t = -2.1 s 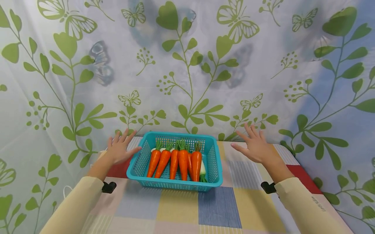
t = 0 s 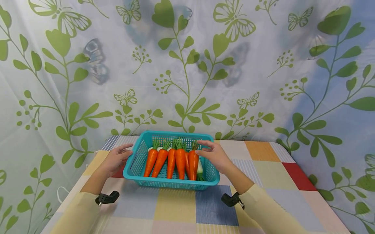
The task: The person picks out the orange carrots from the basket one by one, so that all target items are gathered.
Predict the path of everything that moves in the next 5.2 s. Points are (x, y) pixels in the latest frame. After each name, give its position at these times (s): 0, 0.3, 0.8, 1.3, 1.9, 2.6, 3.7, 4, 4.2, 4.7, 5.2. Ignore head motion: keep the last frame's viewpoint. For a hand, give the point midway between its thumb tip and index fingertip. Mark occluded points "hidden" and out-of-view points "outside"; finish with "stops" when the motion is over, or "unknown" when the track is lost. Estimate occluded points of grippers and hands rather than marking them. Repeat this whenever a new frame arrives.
orange carrot: (193, 162) (193, 162) (193, 162) (193, 162) (193, 163) (195, 165) (198, 161) (200, 160) (202, 159) (210, 154) (220, 154)
right hand: (199, 147) (197, 147) (193, 152) (193, 153) (194, 155) (195, 157) (198, 151) (200, 149) (202, 147) (213, 141) (224, 142)

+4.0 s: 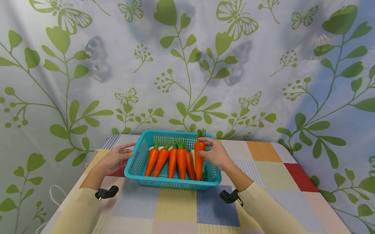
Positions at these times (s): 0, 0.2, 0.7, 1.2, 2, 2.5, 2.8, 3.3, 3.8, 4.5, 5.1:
orange carrot: (199, 157) (201, 156) (210, 151) (220, 151) (231, 157) (232, 164) (231, 167) stops
right hand: (199, 147) (202, 144) (213, 139) (224, 140) (234, 148) (236, 155) (236, 158) (234, 159) (235, 160) (236, 159) (237, 155)

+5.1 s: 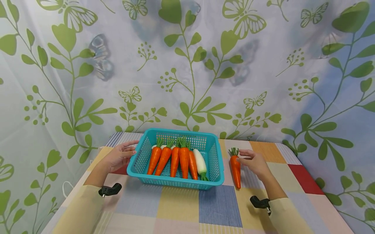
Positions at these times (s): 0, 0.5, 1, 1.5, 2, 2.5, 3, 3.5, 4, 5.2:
right hand: (241, 155) (234, 152) (222, 150) (211, 148) (199, 147) (193, 147) (188, 146) (184, 149) (184, 151) (183, 154)

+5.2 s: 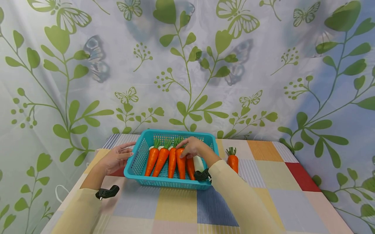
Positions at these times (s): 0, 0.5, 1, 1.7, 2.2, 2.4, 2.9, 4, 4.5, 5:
orange carrot: (181, 161) (180, 160) (182, 157) (187, 153) (190, 152) (193, 151) (203, 149) (227, 152) (238, 155) (244, 159)
right hand: (180, 154) (180, 153) (182, 146) (186, 141) (191, 138) (193, 138) (204, 136) (231, 139) (244, 142) (249, 148)

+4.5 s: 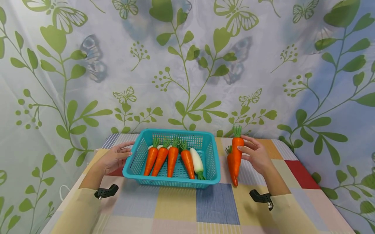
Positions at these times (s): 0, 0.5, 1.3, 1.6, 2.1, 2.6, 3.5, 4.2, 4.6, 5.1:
orange carrot: (237, 154) (242, 158) (244, 165) (243, 165) stops
right hand: (243, 141) (248, 146) (250, 153) (249, 154) (246, 156) (245, 157) (247, 156) (242, 151) (232, 150) (220, 150)

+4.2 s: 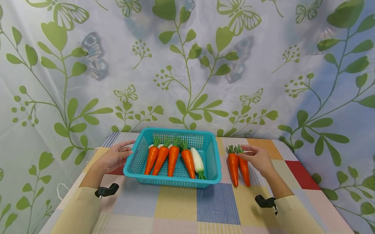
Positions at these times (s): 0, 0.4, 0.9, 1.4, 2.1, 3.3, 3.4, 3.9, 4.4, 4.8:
right hand: (243, 151) (233, 150) (222, 149) (211, 149) (199, 148) (189, 148) (188, 149) (186, 152) stops

